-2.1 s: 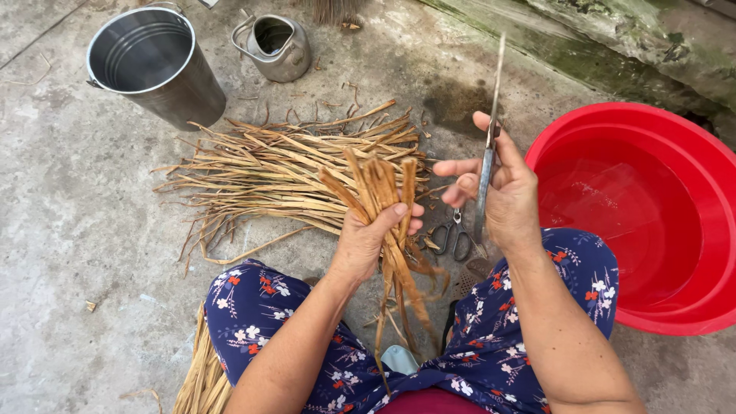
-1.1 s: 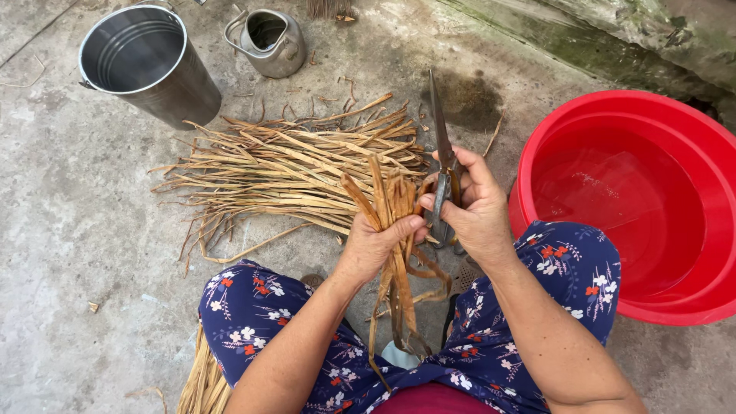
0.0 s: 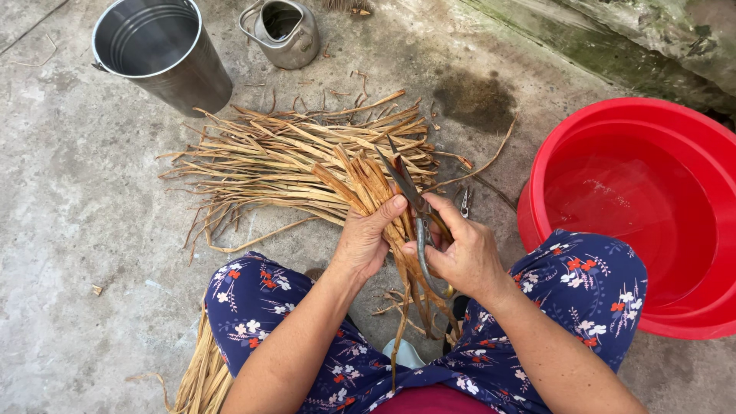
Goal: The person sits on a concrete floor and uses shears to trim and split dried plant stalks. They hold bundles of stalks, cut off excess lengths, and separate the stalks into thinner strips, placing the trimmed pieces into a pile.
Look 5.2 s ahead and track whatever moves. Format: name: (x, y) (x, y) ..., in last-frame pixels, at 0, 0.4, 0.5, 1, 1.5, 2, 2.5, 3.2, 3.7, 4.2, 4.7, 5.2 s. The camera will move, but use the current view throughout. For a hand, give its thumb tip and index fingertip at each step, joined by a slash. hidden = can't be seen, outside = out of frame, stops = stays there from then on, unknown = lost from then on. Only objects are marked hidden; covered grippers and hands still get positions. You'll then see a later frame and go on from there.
large metal shears: (419, 208) (421, 210) (424, 206) (453, 190) (490, 166) (473, 169) (437, 215) (470, 188) (485, 179) (477, 179) (498, 179) (444, 205)
small bundle of dried stalks: (393, 230) (393, 229) (395, 232) (404, 238) (409, 245) (399, 238) (395, 238) (396, 238) (407, 247) (415, 250) (410, 246) (391, 235)
left hand: (400, 200)/(398, 187) (401, 201)/(400, 189) (410, 205)/(408, 196) (416, 213)/(417, 201) (425, 225)/(429, 215) (407, 210)/(407, 199) (398, 206)/(403, 195) (405, 211)/(410, 202) (421, 219)/(425, 203) (431, 228)/(442, 216) (416, 217)/(427, 207) (389, 198)/(393, 190)
right hand: (404, 247)/(426, 195) (405, 245)/(426, 197) (411, 237)/(429, 193) (428, 215)/(448, 180) (454, 201)/(474, 165) (455, 207)/(460, 165) (419, 257)/(426, 203) (440, 217)/(451, 188) (445, 204)/(471, 174) (438, 201)/(458, 172) (448, 198)/(462, 170) (411, 235)/(431, 193)

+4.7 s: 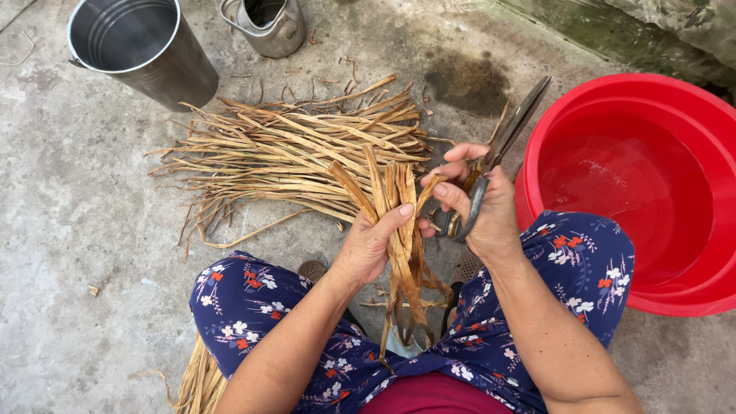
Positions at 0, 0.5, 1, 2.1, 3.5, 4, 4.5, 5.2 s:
large metal shears: (488, 163) (433, 192) (406, 205) (400, 201) (443, 180) (434, 184) (432, 189) (455, 172)
small bundle of dried stalks: (400, 236) (380, 225) (378, 225) (383, 221) (400, 228) (398, 231) (386, 230) (392, 232)
left hand: (405, 206)/(417, 195) (376, 187)/(382, 179) (370, 184)/(373, 174) (375, 185)/(380, 174) (399, 192)/(400, 173) (392, 193)/(402, 182) (391, 195)/(384, 186) (400, 202)/(395, 188)
right hand: (437, 185)/(450, 156) (401, 225)/(420, 181) (381, 243)/(403, 191) (376, 238)/(404, 181) (409, 199)/(426, 175) (404, 207)/(425, 182) (400, 212)/(419, 187) (413, 211)/(430, 168)

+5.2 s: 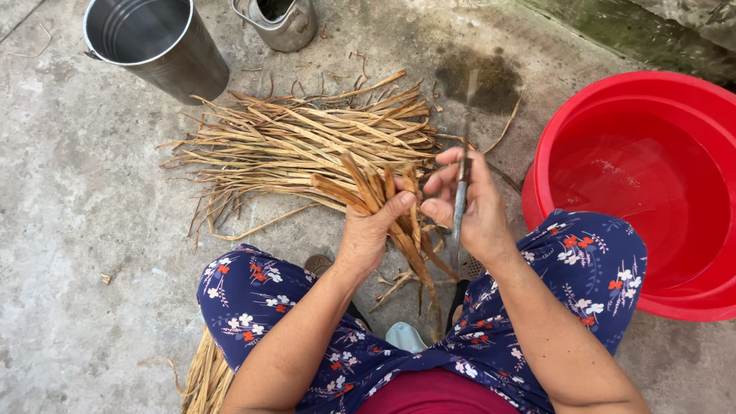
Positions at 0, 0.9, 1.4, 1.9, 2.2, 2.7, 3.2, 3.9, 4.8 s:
large metal shears: (465, 168) (416, 202) (432, 190) (452, 183) (449, 190) (474, 166) (440, 192) (414, 203) (454, 180)
left hand: (408, 197)/(403, 183) (390, 187)/(386, 178) (398, 191)/(395, 182) (406, 190)/(416, 182) (427, 211)/(419, 184) (410, 193)/(411, 182) (390, 188)/(388, 178) (384, 186)/(385, 181) (399, 187)/(409, 178)
right hand: (420, 207)/(439, 164) (389, 241)/(413, 197) (406, 222)/(422, 205) (421, 198)/(436, 181) (415, 206)/(434, 184) (429, 196)/(448, 172) (407, 229)/(423, 184) (390, 243)/(413, 202) (418, 196)/(435, 178)

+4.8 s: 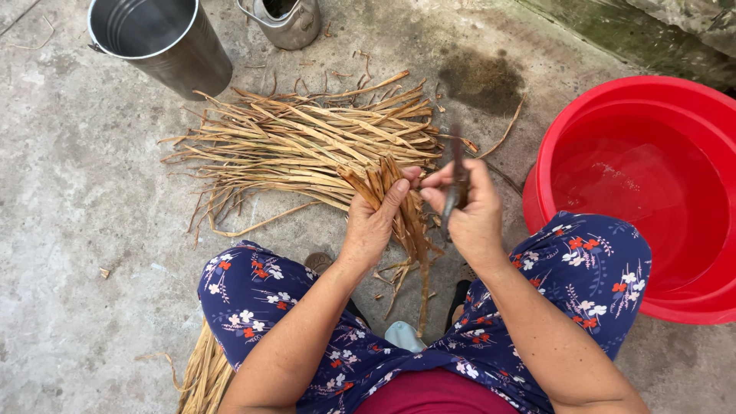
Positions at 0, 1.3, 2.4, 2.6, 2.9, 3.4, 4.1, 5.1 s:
large metal shears: (459, 178) (480, 162) (418, 202) (415, 201) (415, 202) (442, 186) (453, 177) (442, 179)
small bundle of dried stalks: (403, 216) (409, 227) (387, 217) (386, 215) (388, 213) (391, 218) (414, 223) (392, 222)
left hand: (403, 185)/(414, 176) (423, 207)/(421, 193) (386, 183)/(384, 174) (385, 181)/(384, 173) (388, 180)/(386, 171) (396, 187)/(394, 175) (436, 215)/(427, 182) (406, 188)/(404, 179)
right hand: (422, 194)/(440, 177) (437, 188)/(452, 161) (393, 243)/(417, 200) (392, 242)/(419, 209) (392, 236)/(415, 209) (409, 208)/(425, 195) (415, 202)/(436, 177) (413, 209)/(428, 173)

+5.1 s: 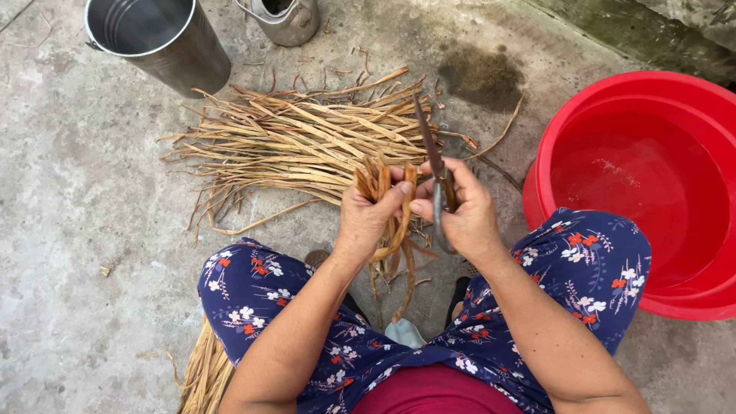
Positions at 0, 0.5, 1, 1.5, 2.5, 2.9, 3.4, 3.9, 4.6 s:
large metal shears: (440, 176) (414, 199) (415, 200) (441, 183) (570, 144) (447, 232) (416, 295) (438, 204) (443, 183)
small bundle of dried stalks: (391, 219) (377, 212) (381, 213) (381, 212) (465, 180) (337, 179) (313, 194) (301, 169) (319, 180)
left hand: (405, 185)/(403, 175) (376, 175)/(373, 166) (380, 175)/(382, 166) (384, 176)/(386, 166) (420, 186)/(458, 214) (296, 117)/(305, 109) (271, 106)/(285, 98) (335, 143)/(337, 141) (354, 167)/(354, 164)
right hand: (412, 206)/(427, 169) (396, 250)/(419, 194) (393, 240)/(417, 201) (411, 213)/(424, 196) (478, 176)/(504, 146) (421, 269)/(424, 240) (443, 308)/(415, 284) (437, 245)/(446, 191) (437, 222)/(444, 176)

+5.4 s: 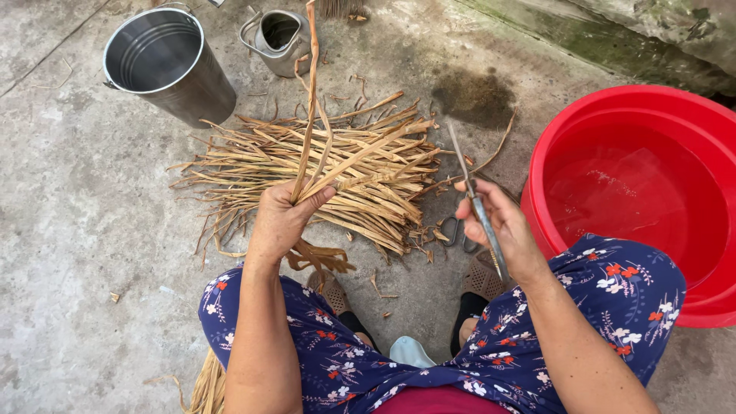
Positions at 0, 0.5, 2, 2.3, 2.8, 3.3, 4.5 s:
large metal shears: (474, 198) (467, 201) (474, 183) (390, 207) (458, 156) (481, 142) (448, 188)
small bundle of dried stalks: (299, 207) (319, 219) (326, 193) (351, 185) (428, 204) (424, 203) (355, 218)
left hand: (332, 193)/(330, 195) (350, 225)/(355, 211) (346, 176)/(360, 189) (352, 163)/(366, 157) (437, 256)/(433, 221) (417, 247)/(438, 243) (348, 246)/(376, 255)
right hand: (461, 224)/(461, 187) (462, 232)/(455, 195) (438, 227)/(446, 180) (375, 246)/(384, 200) (424, 189)/(432, 158) (447, 175)/(452, 141) (443, 219)/(437, 197)

